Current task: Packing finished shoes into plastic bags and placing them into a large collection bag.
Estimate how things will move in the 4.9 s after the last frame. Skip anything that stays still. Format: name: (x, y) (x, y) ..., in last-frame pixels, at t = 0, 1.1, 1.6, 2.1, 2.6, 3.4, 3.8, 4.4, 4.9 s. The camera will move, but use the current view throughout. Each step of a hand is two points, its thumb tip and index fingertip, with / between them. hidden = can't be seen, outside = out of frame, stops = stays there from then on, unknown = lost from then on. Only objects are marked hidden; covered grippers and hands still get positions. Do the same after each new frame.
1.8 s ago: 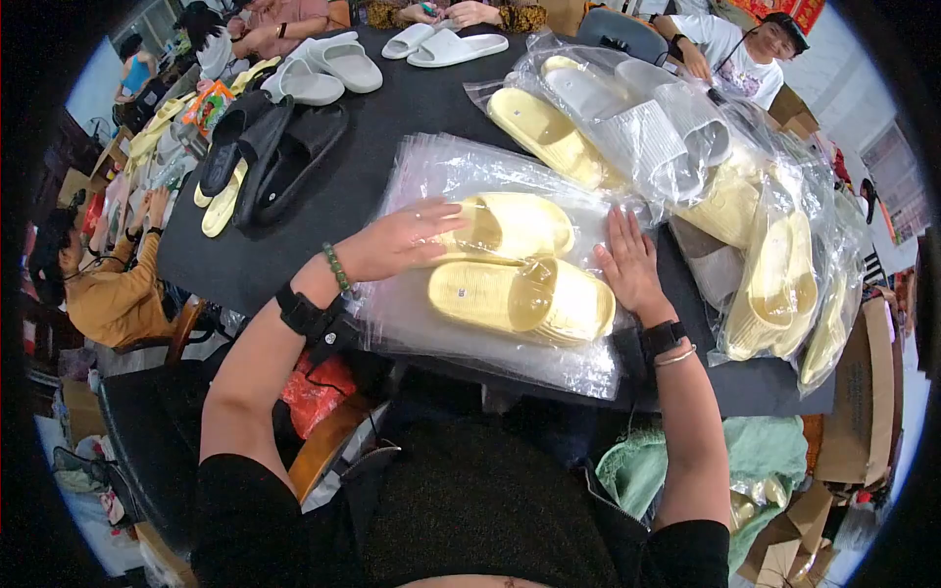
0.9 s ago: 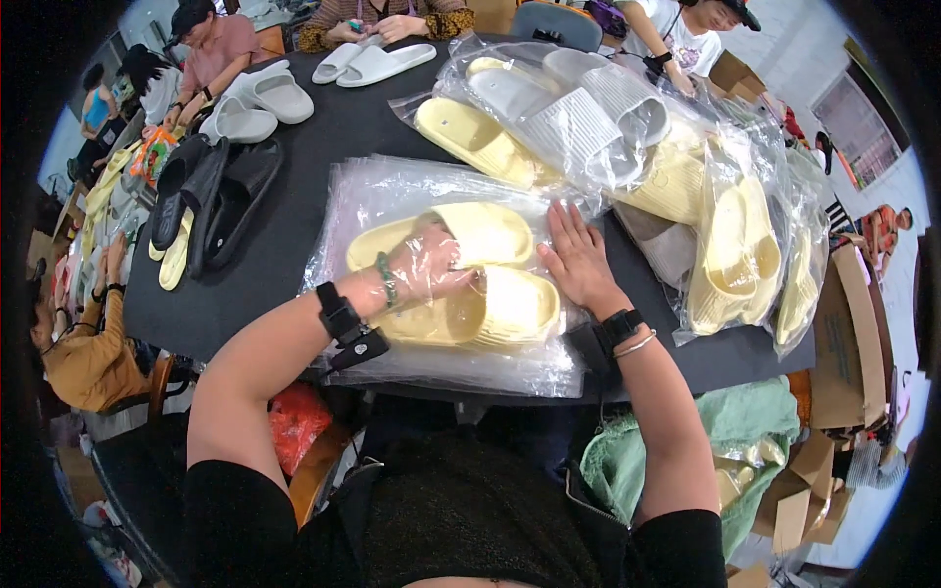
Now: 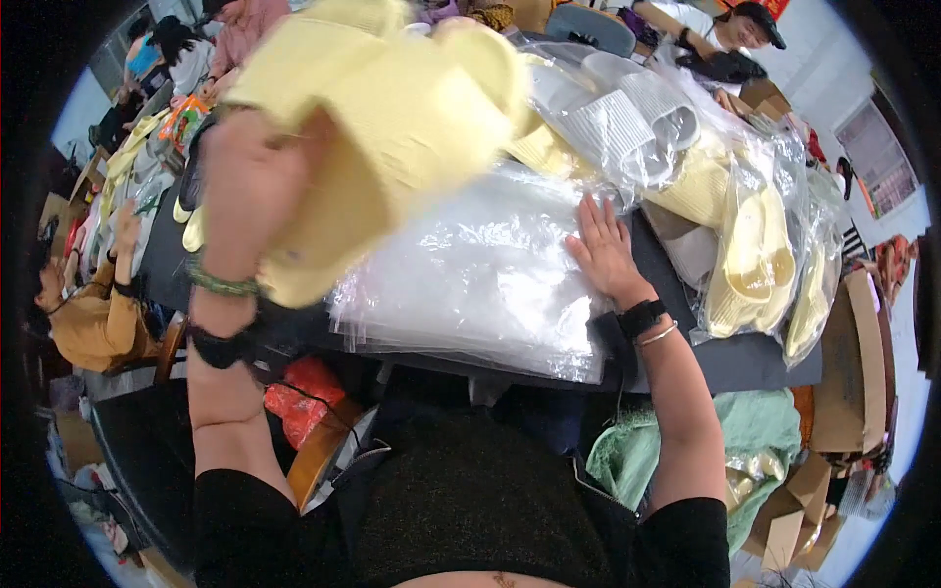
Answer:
pair of yellow slippers: (375, 125) (454, 249) (464, 249) (432, 237) (285, 134) (233, 148) stops
left hand: (327, 122)/(278, 152) (470, 241)/(457, 227) (482, 239)/(466, 223) (449, 226)/(425, 223) (292, 122)/(264, 139) unknown
right hand: (569, 240)/(585, 203) (549, 326)/(571, 274) (571, 265)/(587, 221) (566, 264)/(586, 220) (566, 266)/(585, 224) (569, 267)/(588, 224) (572, 267)/(594, 219) (548, 338)/(574, 289) (572, 342)/(592, 295)

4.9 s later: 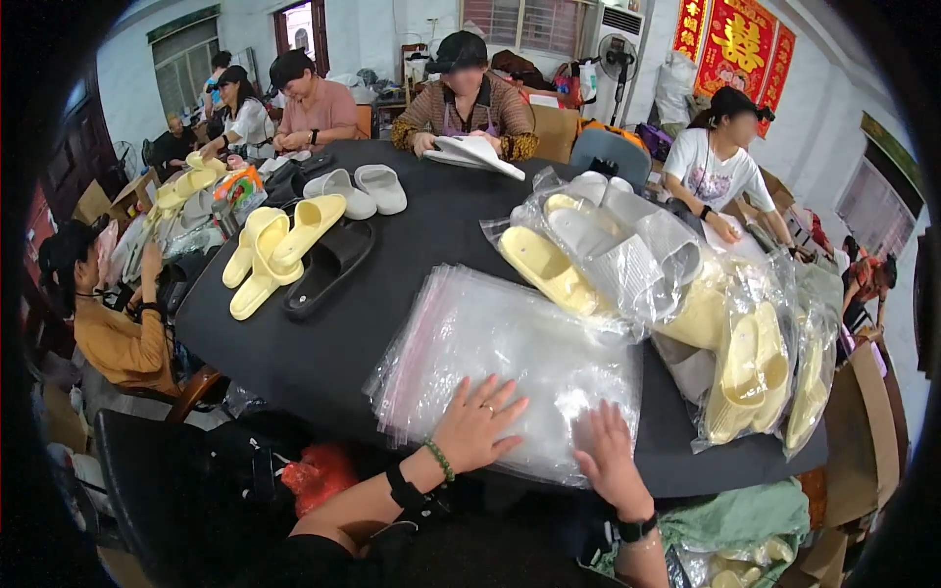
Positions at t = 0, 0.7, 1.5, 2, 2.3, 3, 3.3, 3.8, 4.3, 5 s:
pair of light grey slippers: hidden hidden hidden hidden hidden hidden hidden hidden (895, 355) (770, 293)
clear plastic bag: hidden hidden hidden hidden hidden hidden hidden hidden (894, 368) (769, 298)
pair of black slippers: hidden hidden hidden hidden hidden hidden outside outside (899, 423) (690, 268)
clear plastic bag: hidden hidden hidden hidden hidden hidden outside outside (896, 431) (695, 275)
right hand: (584, 453)/(603, 413) (709, 563)/(724, 565) (705, 540)/(716, 542) (688, 495)/(696, 496) (690, 491)/(695, 492) (685, 465)/(686, 468) (701, 557)/(697, 561) outside unknown

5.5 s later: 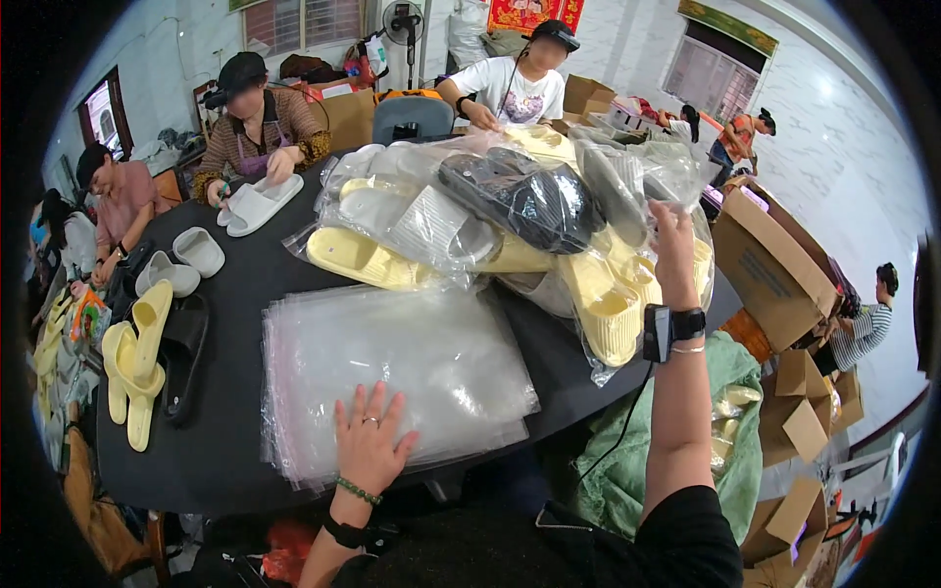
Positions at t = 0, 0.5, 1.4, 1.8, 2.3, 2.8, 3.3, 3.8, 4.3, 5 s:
pair of light grey slippers: (643, 179) (651, 186) (322, 347) (333, 344) (345, 344) (351, 343) (326, 312) (335, 346) (343, 351) (335, 368)
clear plastic bag: (645, 184) (664, 194) (355, 348) (365, 342) (374, 339) (374, 340) (355, 293) (376, 369) (380, 364) (361, 395)
left hand: (415, 433)/(398, 396) (422, 430)/(405, 393) (420, 430)/(401, 395) (419, 429)/(402, 391) (318, 372)/(310, 365) (323, 303)/(309, 321) (254, 243)/(249, 251) (244, 382)/(257, 373) (266, 396)/(275, 402) (296, 414)/(304, 418)
right hand: (651, 204)/(653, 211) (688, 240)/(705, 208) (457, 383)/(434, 354) (487, 317)/(474, 304) (487, 347)/(480, 336) (483, 319)/(477, 312) (463, 268)/(456, 261) (514, 384)/(490, 396) (473, 302)/(475, 284) (469, 375)/(467, 315)

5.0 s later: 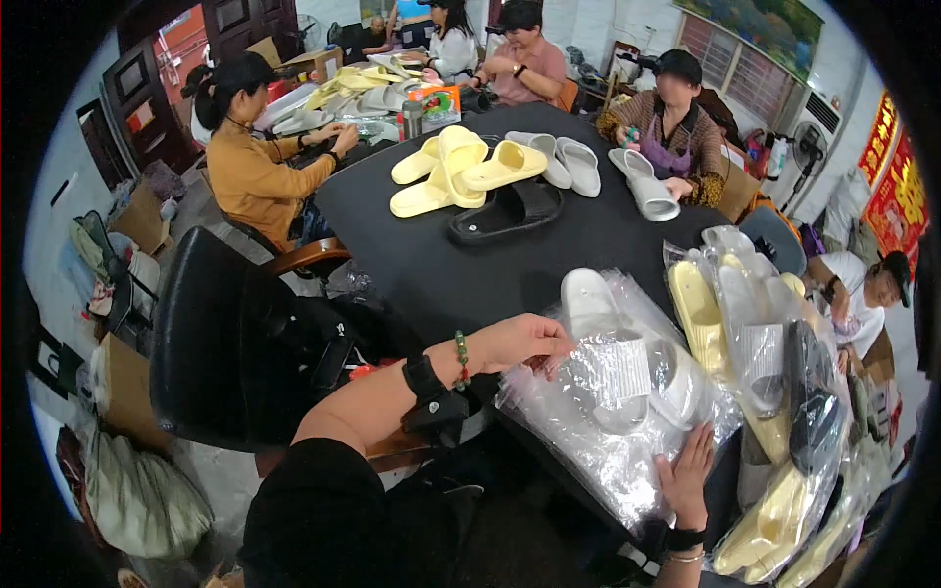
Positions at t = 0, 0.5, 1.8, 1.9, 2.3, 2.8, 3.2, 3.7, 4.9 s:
pair of light grey slippers: (625, 360) (625, 360) (635, 385) (632, 388) (519, 273) (631, 345) (597, 380) (536, 215) (480, 163)
left hand: (570, 350)/(567, 357) (582, 325)/(587, 337) (634, 387)/(642, 382) (633, 380)/(640, 378) (529, 273)/(532, 266) (637, 372)/(642, 367) (610, 380)/(612, 377) (539, 203)/(533, 200) unknown
right hand: (656, 460)/(702, 426) (657, 462)/(709, 429) (644, 462)/(697, 432) (644, 464)/(697, 435) (633, 463)/(695, 429) (640, 464)/(700, 437) (636, 466)/(687, 440) (624, 471)/(678, 440) (624, 472)/(679, 439)

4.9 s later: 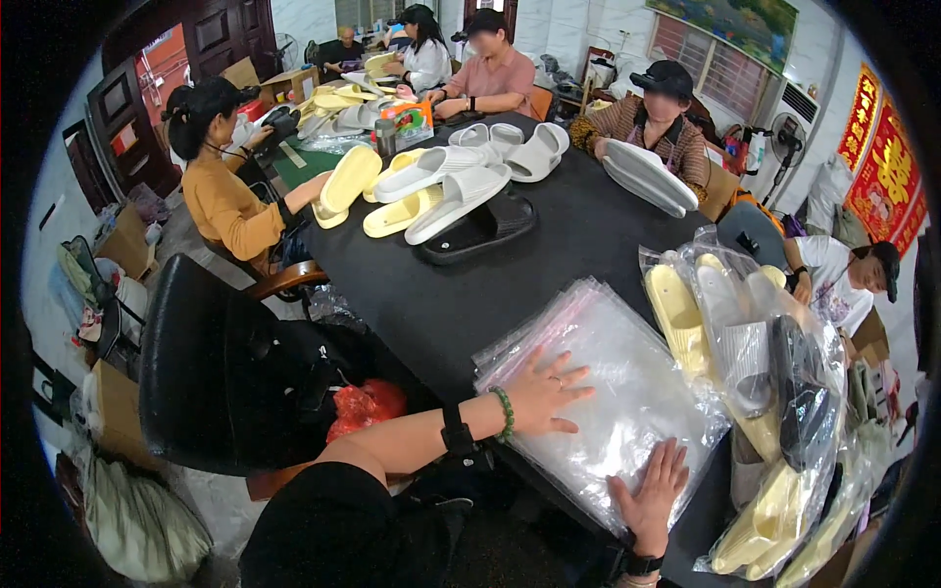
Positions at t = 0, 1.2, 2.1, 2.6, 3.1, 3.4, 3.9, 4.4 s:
pair of black slippers: (804, 392) (804, 392) (804, 392) (832, 364) (652, 306) (586, 388) (599, 391) (609, 390)
clear plastic bag: (807, 397) (807, 397) (807, 397) (834, 373) (663, 322) (596, 402) (601, 405) (608, 403)
right hand: (611, 482)/(665, 445) (611, 486)/(665, 446) (767, 486)/(837, 443) (835, 435)/(851, 424) (714, 470)/(731, 429) (641, 508)/(638, 457) (666, 508)/(669, 504) (691, 442)/(724, 414)

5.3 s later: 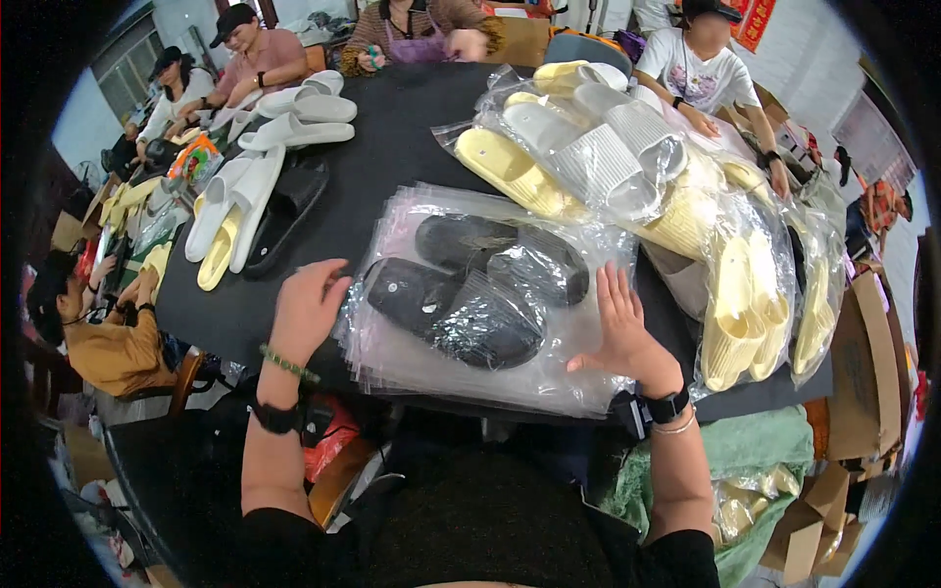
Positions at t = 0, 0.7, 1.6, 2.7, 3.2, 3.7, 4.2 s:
pair of black slippers: (478, 287) (478, 287) (304, 267) (407, 289) (394, 278) (206, 207) (173, 244)
left hand: (348, 283)/(346, 266) (439, 269)/(458, 257) (292, 224)/(302, 212) (407, 283)/(407, 271) (388, 271)/(396, 262) (275, 196)/(255, 172) (487, 329)/(475, 284)
right hand: (567, 373)/(604, 273) (566, 378)/(605, 283) (566, 376)/(599, 285) (577, 387)/(598, 306) (565, 377)/(587, 287) stops

